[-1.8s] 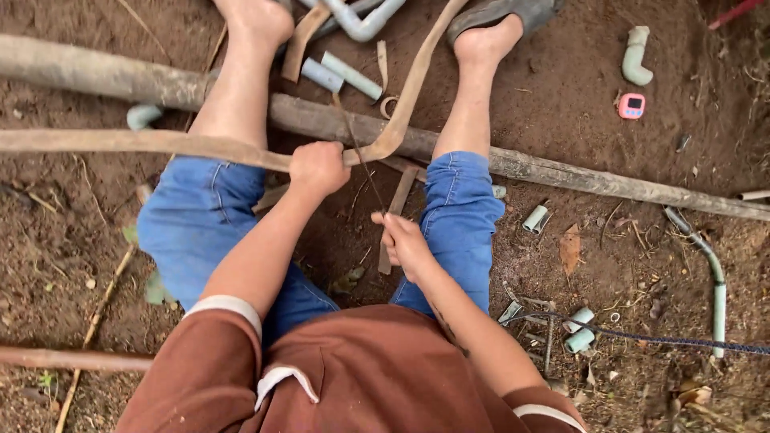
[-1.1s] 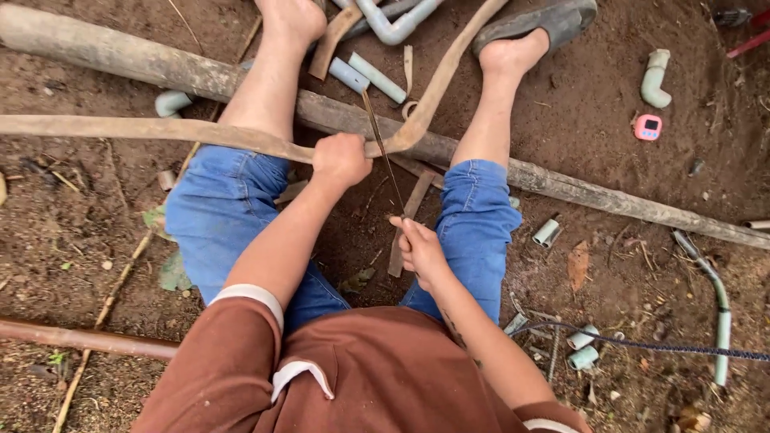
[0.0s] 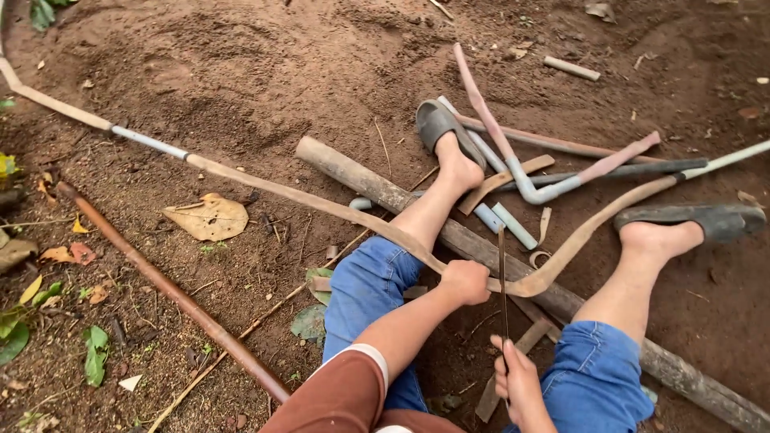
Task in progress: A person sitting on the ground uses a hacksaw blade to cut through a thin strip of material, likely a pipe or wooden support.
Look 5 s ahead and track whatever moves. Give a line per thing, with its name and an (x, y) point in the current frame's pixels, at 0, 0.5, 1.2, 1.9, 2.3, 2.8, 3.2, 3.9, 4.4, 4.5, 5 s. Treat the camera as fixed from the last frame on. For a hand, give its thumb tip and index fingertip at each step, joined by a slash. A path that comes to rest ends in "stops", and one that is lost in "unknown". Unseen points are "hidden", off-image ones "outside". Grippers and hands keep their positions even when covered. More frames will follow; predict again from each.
hacksaw blade: (503, 284) (485, 277) (513, 301) (517, 267) (507, 283) (505, 279) (505, 298) (506, 268) (505, 263) stops
long bent flattened brown pipe: (433, 263) (417, 260) (438, 253) (441, 257) (431, 255) stops
left hand: (480, 292)/(471, 288) (465, 281)/(456, 275) (488, 275)/(479, 271) (491, 283)/(482, 278) (484, 279)/(477, 272) stops
right hand: (509, 342)/(493, 340) (496, 328)/(481, 327) (523, 358)/(505, 354) (522, 319)/(505, 321) (519, 343)/(502, 341) (516, 338)/(501, 337) (516, 349)/(500, 346) (513, 321)/(496, 321) (510, 317)/(493, 317) stops

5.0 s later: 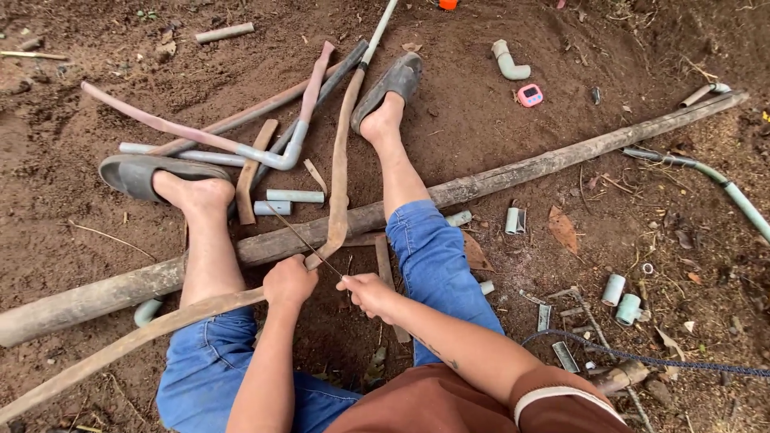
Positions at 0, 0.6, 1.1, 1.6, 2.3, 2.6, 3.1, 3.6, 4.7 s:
hacksaw blade: (306, 241) (313, 248) (314, 250) (313, 249) (337, 271) (319, 250) (320, 245) (318, 249) (313, 259)
left hand: (311, 270)/(302, 264) (311, 270)/(303, 264) (311, 269)/(304, 263) (311, 267)/(303, 263) (306, 274)/(300, 273) (309, 277)/(302, 277) (306, 274)/(300, 276) (309, 278)/(302, 281) (152, 168)/(168, 147)
right hand: (346, 278)/(338, 287) (354, 284)/(345, 295) (353, 285)/(346, 294) (352, 282)/(347, 293) (367, 294)/(360, 307) (361, 283)/(353, 296) (366, 282)/(358, 294) (364, 285)/(357, 298) (356, 296)/(347, 306)

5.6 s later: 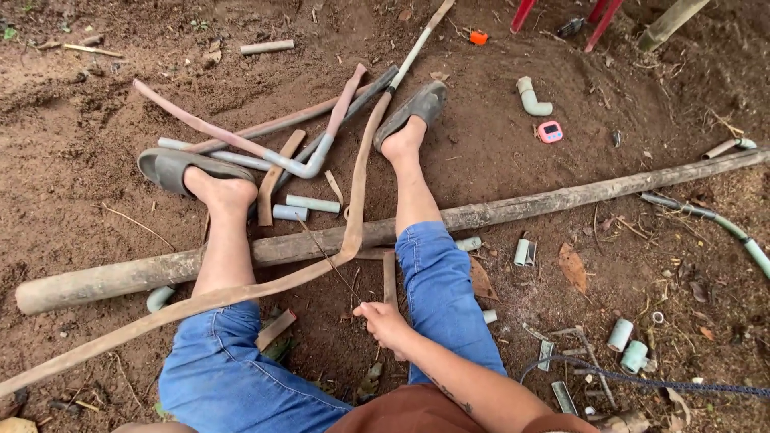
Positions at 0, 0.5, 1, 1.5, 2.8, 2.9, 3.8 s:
hacksaw blade: (331, 262) (333, 261) (328, 244) (341, 256) (338, 250) stops
left hand: (188, 162)/(203, 145) (164, 157)/(193, 145) (385, 354)/(422, 331) (333, 278)/(314, 252) (329, 270)/(321, 271) (324, 267)/(320, 270) (319, 268)/(322, 270)
right hand: (365, 304)/(356, 312) (369, 304)/(358, 314) (371, 297)/(360, 306) (375, 298)/(364, 309) (373, 285)/(365, 300) (367, 281)/(358, 294) (369, 292)/(360, 301)

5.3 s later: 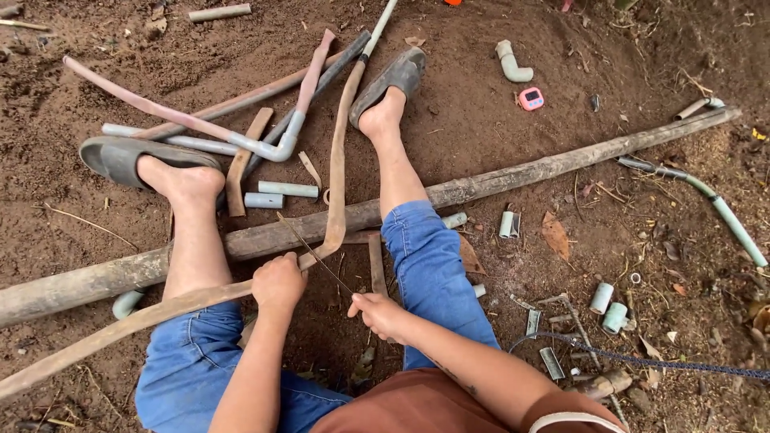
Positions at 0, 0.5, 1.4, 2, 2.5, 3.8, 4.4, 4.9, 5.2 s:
hacksaw blade: (316, 255) (308, 246) (330, 272) (302, 254) (297, 253) (306, 252) (313, 260) (307, 254) (293, 241)
long bent flattened brown pipe: (242, 289) (242, 288) (236, 286) (225, 292) (231, 298) stops
left hand: (300, 268)/(291, 264) (308, 269)/(292, 265) (296, 266)/(284, 266) (288, 268)/(274, 270) (291, 273)/(281, 274) (301, 273)/(286, 266) (297, 271)/(283, 263) (297, 271)/(282, 262) (298, 273)/(284, 268)
right hand: (357, 295)/(352, 316) (346, 284)/(341, 303) (366, 305)/(361, 328) (347, 290)/(343, 314) (339, 284)/(337, 306) (344, 292)/(341, 314) (356, 303)/(351, 324) (349, 296)/(343, 317) (333, 278)/(329, 299)

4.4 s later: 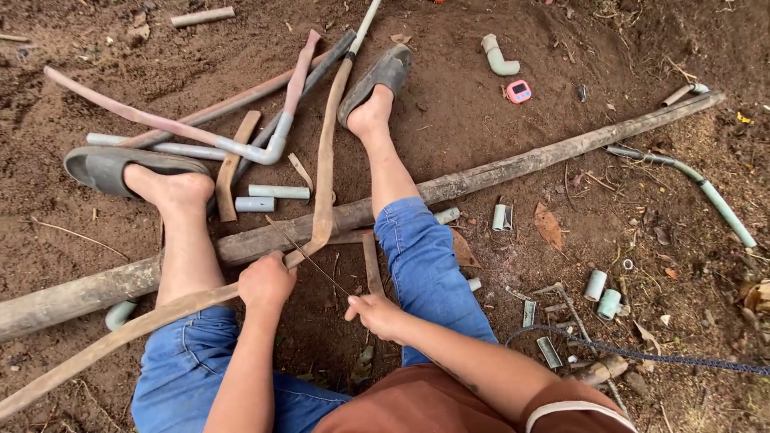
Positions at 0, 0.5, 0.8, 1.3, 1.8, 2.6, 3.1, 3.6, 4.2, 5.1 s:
hacksaw blade: (309, 257) (303, 252) (289, 240) (276, 238) (289, 244) (306, 257) (302, 253) (294, 252) (305, 249) (288, 238)
right hand: (353, 297)/(350, 319) (346, 291)/(341, 313) (330, 274)/(327, 296) (318, 272)/(316, 293) (331, 275)/(330, 296) (350, 297)/(343, 320) (344, 294)/(338, 315) (337, 292)/(331, 309) (342, 291)/(336, 313) (331, 277)/(326, 299)

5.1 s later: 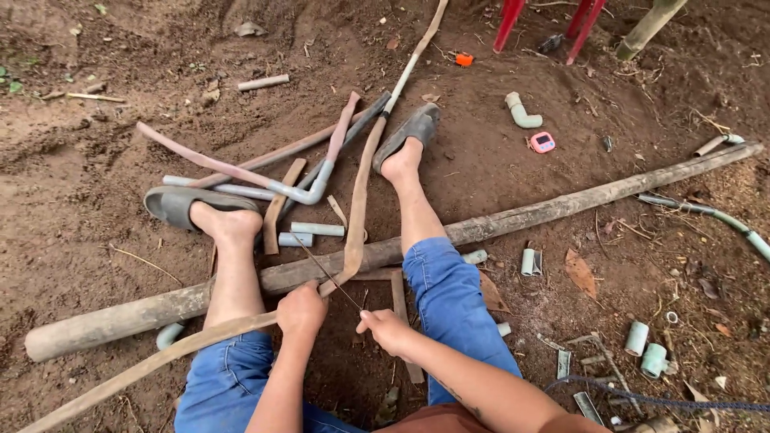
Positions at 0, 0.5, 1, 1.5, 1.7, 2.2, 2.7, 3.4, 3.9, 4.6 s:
hacksaw blade: (328, 273) (328, 275) (331, 277) (335, 283) (330, 277) (330, 275) (330, 275) (334, 289) (338, 293) (350, 311)
right hand: (366, 313)/(360, 335) (364, 314)/(360, 335) (367, 318)/(361, 338) (372, 323)/(366, 343) (367, 316)/(361, 335) (368, 314)/(363, 335) (367, 313)/(368, 338) (372, 329)/(374, 353) (380, 338)/(378, 361) (395, 355)/(394, 379)

